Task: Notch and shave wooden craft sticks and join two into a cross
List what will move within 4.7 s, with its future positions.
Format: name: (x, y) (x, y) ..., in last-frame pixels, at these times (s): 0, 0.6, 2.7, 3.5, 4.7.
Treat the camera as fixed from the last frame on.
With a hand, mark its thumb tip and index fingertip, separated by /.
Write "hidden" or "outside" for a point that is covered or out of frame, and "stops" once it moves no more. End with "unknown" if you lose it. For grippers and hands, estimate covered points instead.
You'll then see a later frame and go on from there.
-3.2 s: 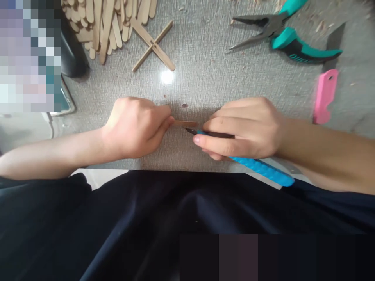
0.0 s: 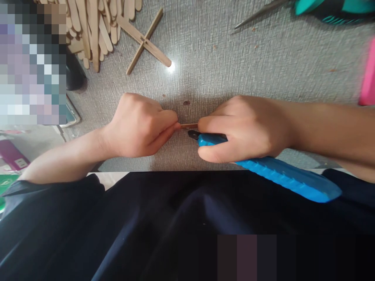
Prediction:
blue utility knife: (259, 166) (257, 170) (289, 144) (262, 149) (242, 155)
wooden craft stick: (188, 126) (188, 126) (190, 122) (193, 115) (197, 116)
left hand: (174, 123)/(155, 134) (174, 124)/(156, 133) (184, 165)/(201, 131) (187, 163)/(199, 129) (188, 165)/(198, 131)
right hand: (210, 146)/(203, 150) (208, 145)/(200, 150) (213, 134)/(196, 120) (198, 132)/(185, 123) (196, 133)/(183, 134)

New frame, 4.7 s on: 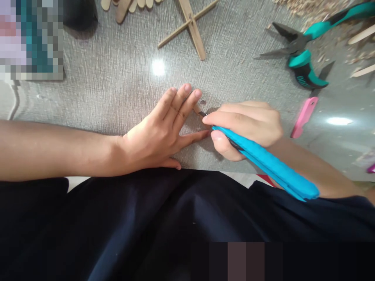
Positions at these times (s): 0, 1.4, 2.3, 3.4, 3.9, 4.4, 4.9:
blue utility knife: (258, 155) (267, 153) (261, 152) (262, 151) (262, 151) (262, 151) (265, 149)
left hand: (180, 162)/(199, 131) (184, 161)/(223, 120) (185, 161)/(218, 118) unknown
right hand: (212, 131)/(199, 129) (220, 135)/(209, 125) (215, 134)/(207, 124) (216, 134)/(205, 125) (215, 134)/(205, 125) (216, 132)/(205, 124) (217, 132)/(207, 122)

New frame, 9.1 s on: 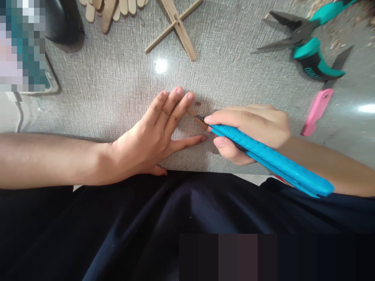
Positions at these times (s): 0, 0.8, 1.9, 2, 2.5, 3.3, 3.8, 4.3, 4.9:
blue utility knife: (264, 155) (240, 163) (263, 150) (263, 149) (255, 152) (241, 165) (246, 168) (262, 174) (247, 168)
left hand: (178, 165)/(212, 125) (178, 163)/(214, 125) (175, 165)/(211, 129) (177, 165)/(212, 126) (177, 163)/(210, 130) (177, 155)/(218, 139) (177, 152)/(220, 141) (178, 152)/(223, 139) (178, 152)/(223, 138)
right hand: (211, 134)/(202, 127) (205, 140)/(195, 132) (212, 134)/(201, 123) (210, 133)/(201, 123) (209, 137)/(198, 127) (207, 142)/(192, 135) (208, 142)/(194, 135) (215, 146)/(201, 139) (209, 141)/(194, 136)

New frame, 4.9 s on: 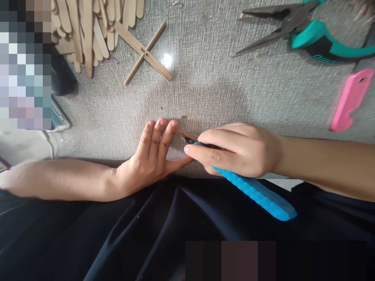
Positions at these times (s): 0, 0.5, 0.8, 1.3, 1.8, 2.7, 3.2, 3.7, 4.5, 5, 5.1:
blue utility knife: (239, 182) (238, 180) (239, 179) (241, 185) (243, 187) (244, 187) (235, 166) (253, 169) (246, 180) (243, 176) (242, 176)
wooden craft stick: (187, 136) (187, 135) (186, 135) (186, 134) (187, 135) (186, 131) (186, 127) (188, 125) (191, 130) stops
left hand: (178, 161)/(211, 151) (178, 160)/(212, 152) (179, 160)/(212, 150) (176, 159)/(213, 150) (175, 159)/(211, 151) (173, 154)/(215, 152) (184, 175)/(189, 167) (176, 171)/(198, 140) (173, 166)/(201, 148) (173, 161)/(199, 149) (174, 160)/(199, 148)
right hand: (202, 151)/(184, 150) (201, 150)/(184, 148) (200, 150)/(184, 149) (198, 153)/(189, 152) (202, 153)/(191, 153) (205, 152)/(193, 155) (195, 141)/(186, 131) (197, 160)/(185, 139) (200, 160)/(191, 152) (196, 148)/(192, 151) (199, 148)/(189, 151)

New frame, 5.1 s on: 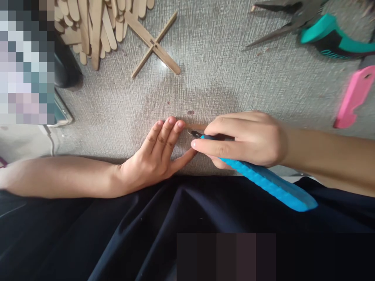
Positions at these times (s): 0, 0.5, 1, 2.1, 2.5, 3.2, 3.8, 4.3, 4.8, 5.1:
blue utility knife: (251, 172) (258, 170) (275, 154) (272, 164) (278, 166) (259, 175) (251, 164) (256, 162) (258, 161) (261, 163)
left hand: (177, 158)/(205, 144) (177, 157)/(208, 146) (179, 157)/(211, 143) (181, 154)/(196, 141) stops
right hand: (205, 144)/(194, 148) (207, 144)/(191, 148) (208, 142)/(192, 139) (215, 143)/(199, 149) (216, 145)/(204, 149) (213, 163)/(199, 152) (207, 160)/(197, 146) (204, 151)/(205, 144) (209, 150)/(194, 148) (209, 146)/(196, 149)

